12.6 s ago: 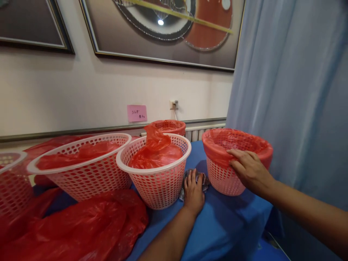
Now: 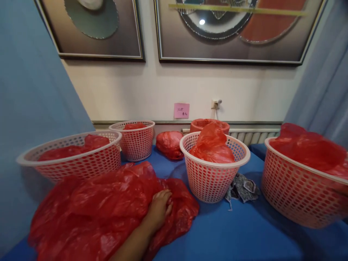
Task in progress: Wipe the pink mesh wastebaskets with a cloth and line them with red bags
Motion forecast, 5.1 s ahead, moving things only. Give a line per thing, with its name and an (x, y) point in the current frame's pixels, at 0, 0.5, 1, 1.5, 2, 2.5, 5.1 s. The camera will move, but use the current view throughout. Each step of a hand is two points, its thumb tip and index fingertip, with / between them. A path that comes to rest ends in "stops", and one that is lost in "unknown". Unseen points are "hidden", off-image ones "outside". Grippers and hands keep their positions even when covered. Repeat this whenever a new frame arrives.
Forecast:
pink mesh wastebasket: hidden hidden (168, 77) (145, 161) (147, 160) (152, 157) (152, 157)
pile of red plastic bags: (111, 214) (118, 221) (121, 231) (124, 232) (124, 233) (114, 222) hidden
left hand: (169, 203)/(174, 195) (154, 185)/(151, 176) (150, 200)/(150, 199) (149, 200)/(150, 197) (149, 202)/(150, 204) (147, 198)/(147, 200) unknown

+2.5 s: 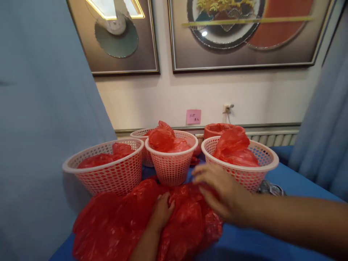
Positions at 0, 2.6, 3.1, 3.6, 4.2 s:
pink mesh wastebasket: (239, 164) hidden outside (84, 260) outside
pile of red plastic bags: (147, 223) hidden hidden (196, 209) (197, 221)

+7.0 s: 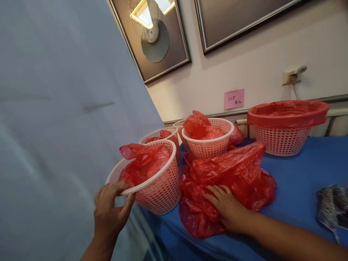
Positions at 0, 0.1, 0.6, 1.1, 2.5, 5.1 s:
pile of red plastic bags: (226, 188) (226, 189) (225, 190) (228, 190) (220, 183) (215, 191)
red plastic liner bag: (287, 114) (287, 114) (287, 114) (287, 114) (287, 114) (305, 122)
left hand: (133, 189)/(129, 188) (130, 190)/(126, 191) (138, 191)/(129, 180) (139, 190)/(135, 189) (245, 181)/(247, 163) (243, 184)/(244, 185)
right hand: (225, 219)/(204, 196) (227, 222)/(203, 198) (231, 225)/(209, 198) (233, 226)/(213, 202) (226, 225)/(210, 203) (298, 93)/(304, 99)

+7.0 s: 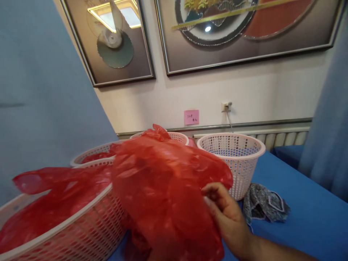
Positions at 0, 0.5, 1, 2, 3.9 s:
pink mesh wastebasket: (233, 161) (233, 161) (233, 161) (238, 147) (248, 152)
pile of red plastic bags: hidden hidden (168, 219) (171, 210) hidden
red plastic liner bag: (169, 192) (178, 199) (183, 204) hidden hidden

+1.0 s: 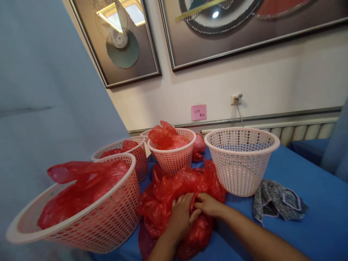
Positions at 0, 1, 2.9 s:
pink mesh wastebasket: (241, 160) (247, 142) (259, 146)
pile of red plastic bags: (177, 209) (178, 201) hidden
left hand: (200, 211)/(195, 194) (222, 208)/(222, 190) unknown
right hand: (188, 203)/(187, 201) (251, 145)/(254, 144) (213, 169)/(211, 157)

